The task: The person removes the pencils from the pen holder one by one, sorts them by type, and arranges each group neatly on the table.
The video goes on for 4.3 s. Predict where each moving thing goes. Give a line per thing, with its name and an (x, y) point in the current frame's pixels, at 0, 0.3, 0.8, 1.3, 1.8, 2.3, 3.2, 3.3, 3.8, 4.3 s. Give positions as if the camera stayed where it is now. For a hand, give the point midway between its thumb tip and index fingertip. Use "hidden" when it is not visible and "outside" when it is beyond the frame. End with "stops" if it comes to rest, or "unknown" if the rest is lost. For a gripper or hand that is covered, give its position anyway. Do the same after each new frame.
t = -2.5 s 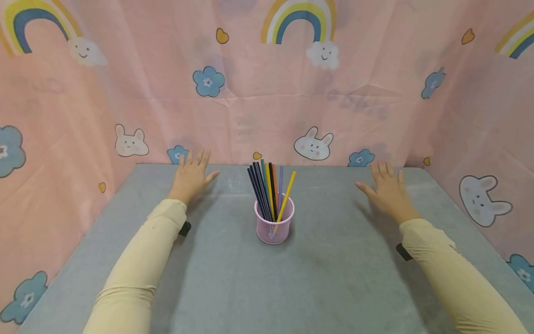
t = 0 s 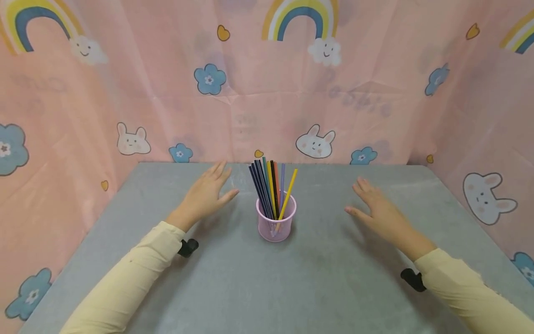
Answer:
left hand: (242, 180) (245, 184) (250, 190) (256, 193) (262, 196) (264, 196) (267, 201) stops
right hand: (355, 196) (353, 199) (348, 204) (343, 207) (336, 207) (329, 206) (316, 202) (315, 201) (309, 195) (304, 188)

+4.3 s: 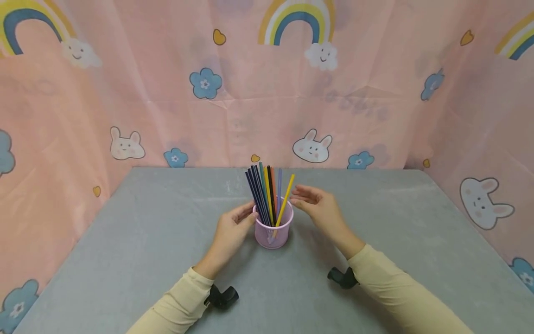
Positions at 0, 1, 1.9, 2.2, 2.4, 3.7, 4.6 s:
yellow pencil with blue eraser: (283, 208) (282, 209) (285, 197) (289, 192) (293, 189) (315, 205) (317, 222)
right hand: (301, 192) (296, 185) (299, 171) (304, 167) (308, 163) (324, 174) (321, 194)

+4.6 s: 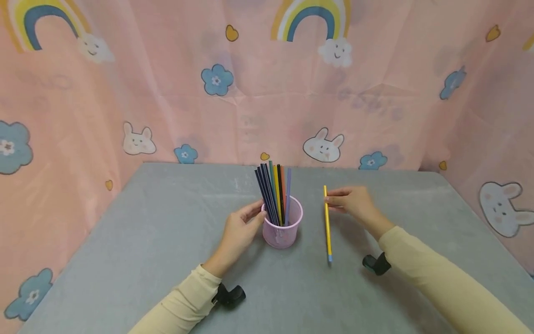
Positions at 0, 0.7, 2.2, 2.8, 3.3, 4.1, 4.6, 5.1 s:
yellow pencil with blue eraser: (327, 224) (325, 229) (324, 234) stops
right hand: (331, 195) (329, 204) (328, 209) (328, 210) (324, 195) (304, 181) (298, 180) (294, 182)

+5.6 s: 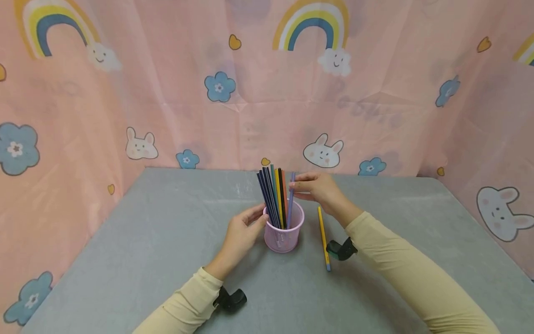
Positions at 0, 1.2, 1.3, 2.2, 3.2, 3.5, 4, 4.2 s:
purple pencil with orange eraser: (291, 204) (293, 200) (294, 199) (298, 195) (323, 190) (330, 199) (338, 206) (339, 210)
right hand: (298, 184) (302, 177) (303, 177) (309, 169) (332, 161) (338, 170) (344, 175) (346, 178)

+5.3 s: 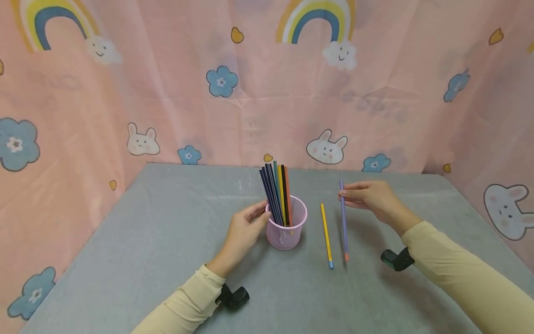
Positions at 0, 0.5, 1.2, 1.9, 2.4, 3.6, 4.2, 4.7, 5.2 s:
purple pencil with orange eraser: (344, 221) (346, 225) (344, 231) (342, 233) stops
right hand: (347, 189) (348, 194) (345, 202) (342, 206) (343, 209) (342, 209) (342, 206) (330, 189) (315, 182)

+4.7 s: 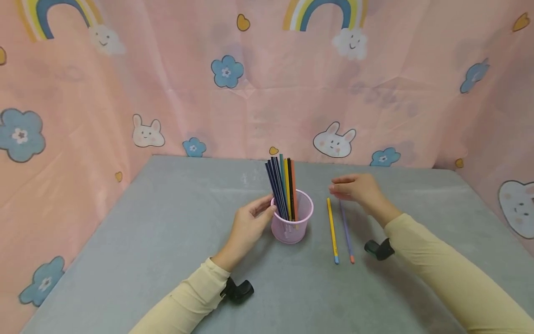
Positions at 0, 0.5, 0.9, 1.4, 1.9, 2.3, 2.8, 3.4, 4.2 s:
orange pencil with yellow eraser: (295, 191) (295, 191) (295, 191) (295, 191) (295, 192) (296, 191) (300, 183) (307, 172) (340, 184)
right hand: (337, 184) (322, 177) (309, 173) (301, 174) (300, 172) (302, 171) (306, 159) (317, 146) (347, 158)

